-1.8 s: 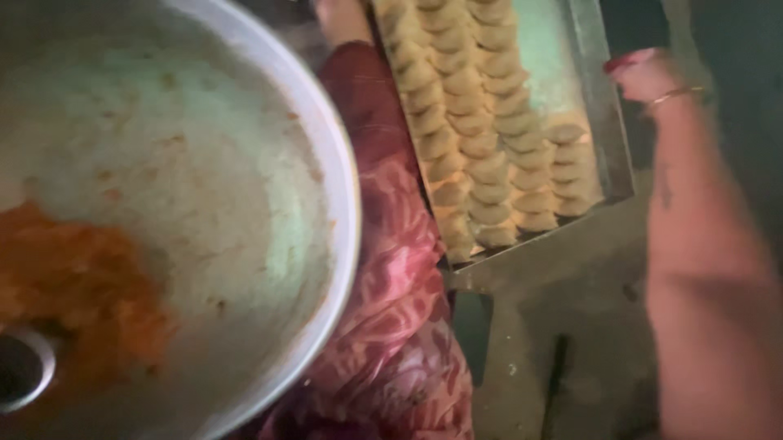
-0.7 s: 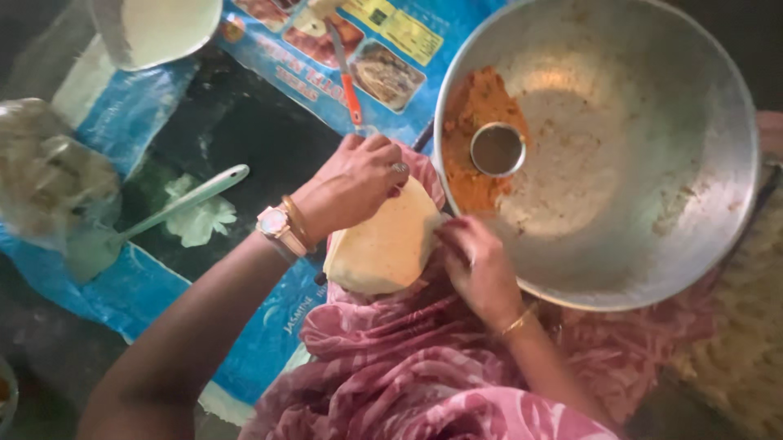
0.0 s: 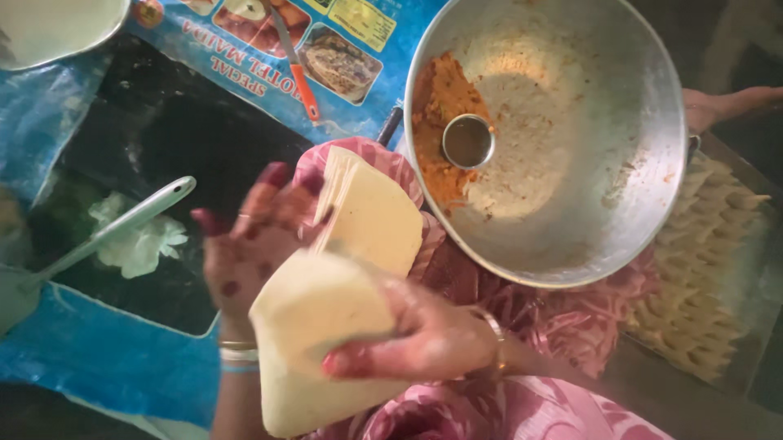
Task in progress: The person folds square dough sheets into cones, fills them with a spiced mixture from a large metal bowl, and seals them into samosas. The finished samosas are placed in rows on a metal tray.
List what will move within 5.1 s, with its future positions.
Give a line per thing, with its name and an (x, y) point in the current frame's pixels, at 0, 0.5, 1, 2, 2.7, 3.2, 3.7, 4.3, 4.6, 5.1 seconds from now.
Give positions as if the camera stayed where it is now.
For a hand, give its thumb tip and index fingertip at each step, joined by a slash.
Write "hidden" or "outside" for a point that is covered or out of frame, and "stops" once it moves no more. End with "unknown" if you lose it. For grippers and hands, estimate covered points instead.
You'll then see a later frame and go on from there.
pale dough sheet (samosa wrapper): (324, 340) (367, 235) (383, 229) (444, 228) (421, 257) (455, 236) (429, 233) (430, 230) (440, 218) (460, 240)
left hand: (197, 208)/(282, 169) (314, 205)/(379, 180) (318, 198)/(387, 174) (368, 239)/(392, 207) (368, 204)/(430, 206) (417, 208)/(460, 190) (389, 194)/(427, 173) (402, 188)/(416, 157) (410, 167)/(435, 139) (467, 200)/(474, 145)
right hand: (341, 351)/(312, 294) (455, 178)/(465, 161) (460, 188)/(460, 170) (375, 309)/(359, 279) (440, 288)/(409, 277) (475, 289)/(447, 273) (482, 169)/(478, 156) (452, 230)/(447, 211) (469, 244)/(464, 226) (467, 205)/(442, 194)

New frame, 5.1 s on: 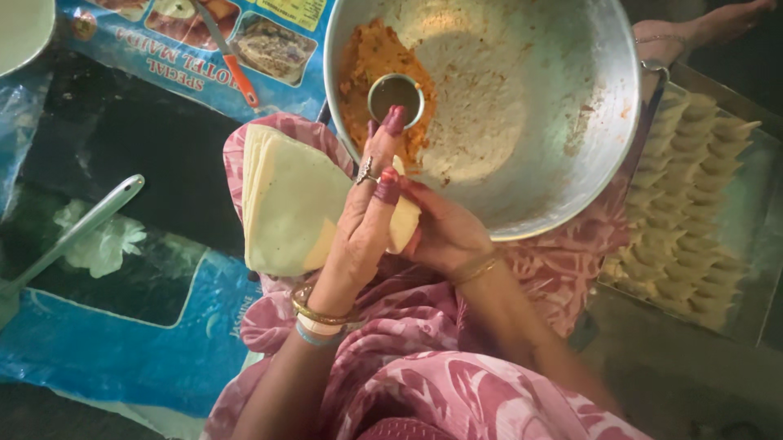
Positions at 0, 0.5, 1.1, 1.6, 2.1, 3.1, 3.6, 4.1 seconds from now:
pale dough sheet (samosa wrapper): (401, 218) (407, 165) (352, 197) (347, 199) (347, 190) (410, 207) (414, 222) (360, 220)
left hand: (389, 175)/(398, 119) (409, 219)/(407, 177) (359, 214)/(358, 178) (351, 199)/(322, 152) (393, 203)/(322, 144) (435, 250)/(390, 162) (442, 269)/(429, 227) (400, 249)/(358, 206)
right hand: (411, 182)/(387, 174) (429, 223)/(395, 203) (445, 180)/(426, 140) (429, 192)/(416, 164) (403, 195)/(400, 178) (427, 296)/(421, 249) (427, 297)/(412, 288) (436, 176)/(424, 146)

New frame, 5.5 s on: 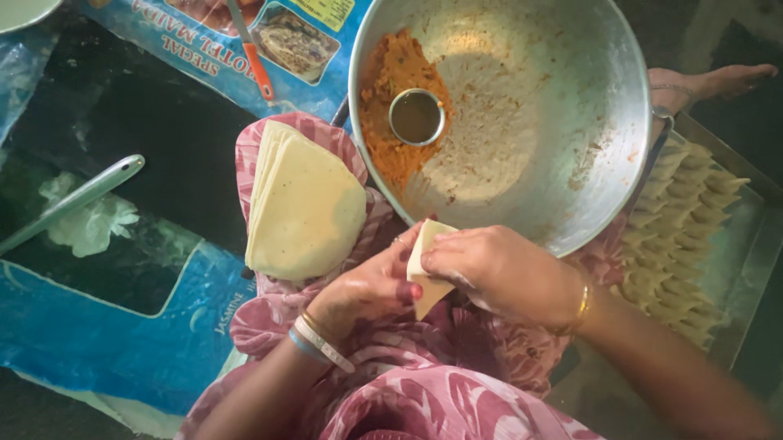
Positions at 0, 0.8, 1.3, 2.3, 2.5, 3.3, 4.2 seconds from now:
pale dough sheet (samosa wrapper): (428, 265) (382, 221) (411, 223) (489, 223) (454, 221) (518, 213) (517, 239)
left hand: (425, 293)/(441, 220) (403, 248)/(389, 223) (425, 259)/(430, 208) (493, 253)/(432, 138) (473, 228)/(431, 147) (470, 166)/(504, 146) (501, 192)/(549, 212)
right hand: (446, 285)/(431, 266) (429, 159)/(416, 158) (432, 266)/(394, 241) (513, 210)/(511, 182) (486, 204)/(476, 184) (576, 178)/(550, 145) (684, 224)/(646, 163)

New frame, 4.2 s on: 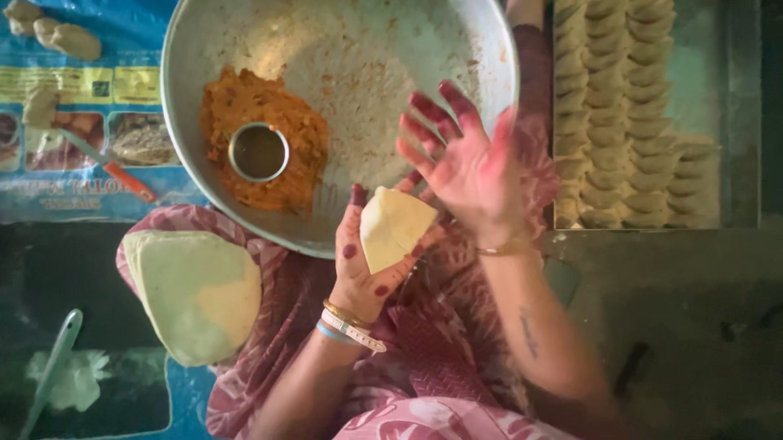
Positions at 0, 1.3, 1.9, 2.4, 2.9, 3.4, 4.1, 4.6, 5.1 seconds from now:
pale dough sheet (samosa wrapper): (393, 227) (528, 158) (698, 99) (661, 98) hidden hidden hidden hidden hidden
pale dough sheet (samosa wrapper): (198, 295) (198, 295) (198, 295) (198, 295) (198, 295) (248, 277) (243, 314) (209, 284) (262, 274)
left hand: (355, 194)/(413, 183) (297, 125)/(329, 92) unknown
right hand: (481, 146)/(426, 105) (577, 168)/(544, 154) (687, 114)/(696, 107) (765, 14)/(748, 20) (398, 147)/(390, 142) (269, 283)/(277, 261) (219, 350)/(194, 315) (237, 207)/(226, 175) (304, 177)/(309, 168)

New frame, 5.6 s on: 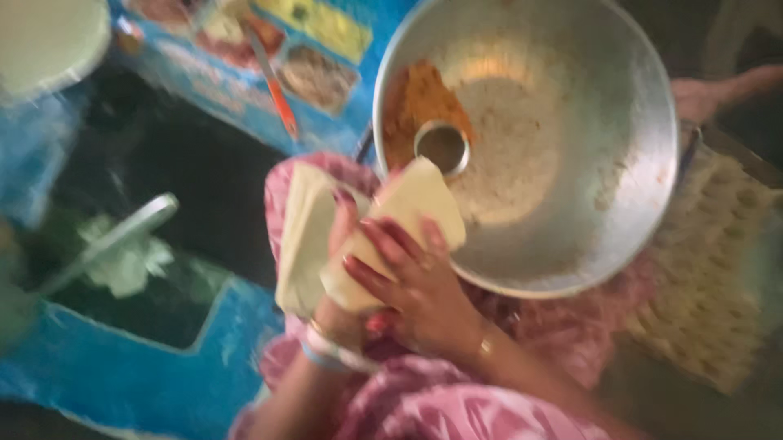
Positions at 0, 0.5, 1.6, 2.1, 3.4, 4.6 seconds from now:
pale dough sheet (samosa wrapper): (398, 230) (424, 217) (466, 230) (460, 207) (352, 192) (319, 193)
left hand: (336, 196)/(410, 176) (363, 187)/(424, 178) (433, 186)/(479, 173) (439, 153)/(463, 133) (390, 224)/(374, 188) (372, 218)/(354, 187)
right hand: (375, 297)/(364, 242) (362, 311)/(369, 239) (514, 189)/(493, 173) (483, 246)/(474, 226) (479, 167)/(486, 131) (428, 192)/(430, 166)

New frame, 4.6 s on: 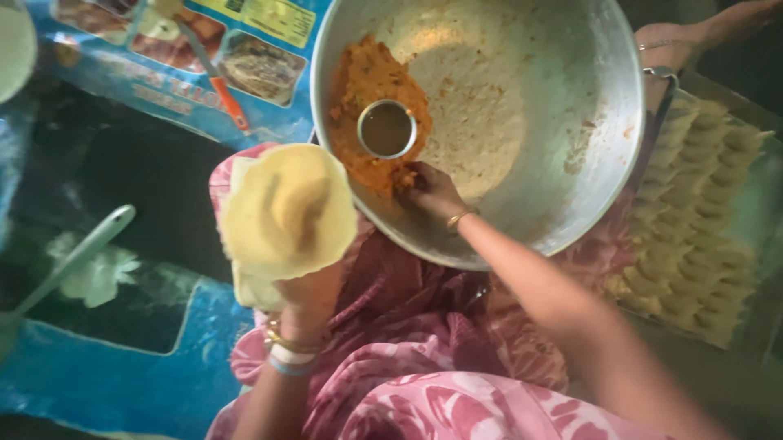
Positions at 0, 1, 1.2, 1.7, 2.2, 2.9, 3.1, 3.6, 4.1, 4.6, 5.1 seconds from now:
pale dough sheet (samosa wrapper): (289, 213) (427, 247) (447, 316) (422, 259) (369, 239) (320, 197) (336, 213) (404, 241) (410, 278) (386, 265) (360, 250)
left hand: (347, 231)/(324, 202) (462, 285)/(427, 205) (451, 336)/(465, 243) (445, 305)/(435, 253) (376, 261)/(380, 221) (357, 241)/(323, 194) (375, 239)/(320, 187) (429, 268)/(394, 190) (426, 338)/(443, 269) (413, 301)/(388, 241) (371, 272)/(356, 229)
right hand: (409, 193)/(409, 166) (449, 342)/(448, 278) (463, 342)/(455, 320) (449, 339)/(434, 318) (426, 197)/(421, 192) (398, 205)/(386, 187) (406, 203)/(386, 186) (442, 280)/(409, 260) (433, 335)/(413, 320) (433, 283)/(391, 260) (403, 162)/(392, 157)

